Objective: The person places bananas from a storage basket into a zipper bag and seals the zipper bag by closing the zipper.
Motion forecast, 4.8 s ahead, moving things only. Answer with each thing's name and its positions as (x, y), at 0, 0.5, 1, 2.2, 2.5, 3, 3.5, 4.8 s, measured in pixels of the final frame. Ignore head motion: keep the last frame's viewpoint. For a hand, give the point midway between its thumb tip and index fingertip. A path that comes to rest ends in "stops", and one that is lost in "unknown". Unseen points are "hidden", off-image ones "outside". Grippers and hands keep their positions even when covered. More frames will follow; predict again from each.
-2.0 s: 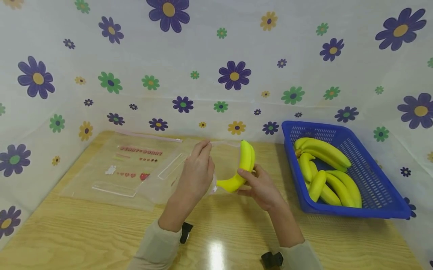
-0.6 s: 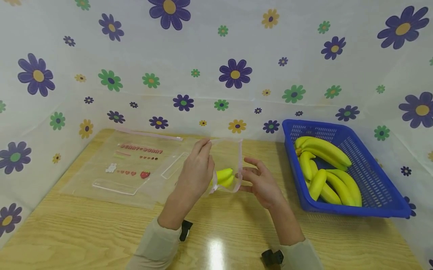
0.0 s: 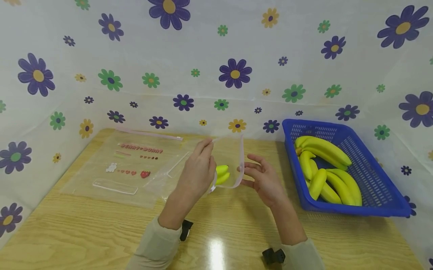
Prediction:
yellow banana: (317, 183) (317, 183) (317, 183) (317, 178) (318, 171) (323, 160) (301, 148) (236, 174)
right hand: (237, 160) (234, 162) (242, 157) (295, 177) (297, 176) (303, 166) (291, 146) (236, 170)

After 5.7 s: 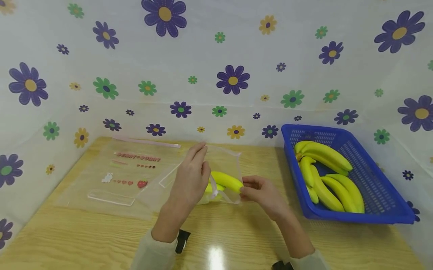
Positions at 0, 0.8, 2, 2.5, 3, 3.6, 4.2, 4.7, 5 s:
clear zipper bag: (210, 175) (216, 175) (218, 170) (222, 164) stops
small yellow banana bunch: (213, 189) (219, 189) (218, 186) (212, 179) (208, 185) (208, 189) (209, 188) (206, 188) (204, 188)
yellow banana: (225, 181) (226, 178) (223, 172) (218, 181) (213, 187) (211, 192) (211, 191) hidden hidden
yellow banana: (325, 194) (325, 194) (325, 194) (325, 194) (325, 194) (325, 194) (323, 188) (320, 185) (320, 184)
right hand: (233, 181) (237, 171) (236, 160) (241, 152) (238, 155) (266, 153) (305, 181) (307, 189) unknown

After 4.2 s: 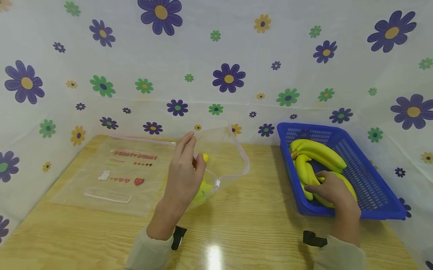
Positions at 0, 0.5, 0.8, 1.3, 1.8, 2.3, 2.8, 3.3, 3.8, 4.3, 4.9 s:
yellow banana: (316, 184) (313, 181) (313, 180) (313, 178) (314, 176) (313, 174) (320, 166) (284, 152) (254, 160) stops

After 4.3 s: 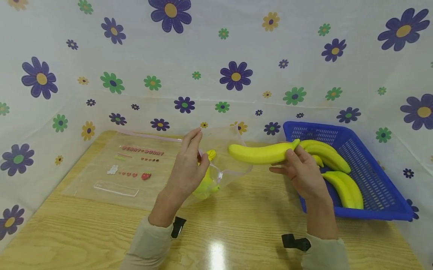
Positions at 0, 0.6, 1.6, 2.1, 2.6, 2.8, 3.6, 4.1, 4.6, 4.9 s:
small yellow banana bunch: (207, 178) (206, 178) (206, 177) (207, 177) (209, 178) (209, 178) (212, 168) stops
yellow banana: (262, 154) (260, 156) (244, 160) (236, 165) (234, 168) (232, 169) (228, 168) stops
right hand: (271, 147) (268, 142) (252, 149) (245, 159) (239, 162) (236, 163) (239, 155) (245, 152) stops

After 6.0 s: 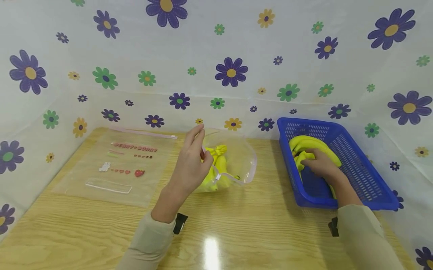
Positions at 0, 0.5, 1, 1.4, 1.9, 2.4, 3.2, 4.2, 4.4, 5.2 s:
yellow banana: (303, 157) (300, 159) (311, 156) (317, 147) (313, 137) (268, 162) (253, 162) (242, 167) (238, 168) (214, 174)
right hand: (291, 154) (282, 157) (298, 158) (316, 152) (318, 141) (270, 158) (254, 157) (247, 161) stops

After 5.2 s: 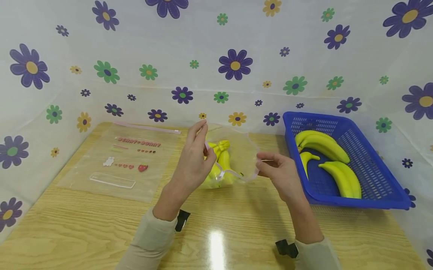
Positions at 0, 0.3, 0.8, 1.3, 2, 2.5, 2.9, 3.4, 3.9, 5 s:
yellow banana: (304, 159) (304, 159) (304, 159) (304, 159) (304, 159) (304, 158) (305, 158) (306, 157) (314, 148) (280, 149)
right hand: (248, 158) (248, 157) (250, 155) (281, 151) (293, 161) (292, 164) unknown

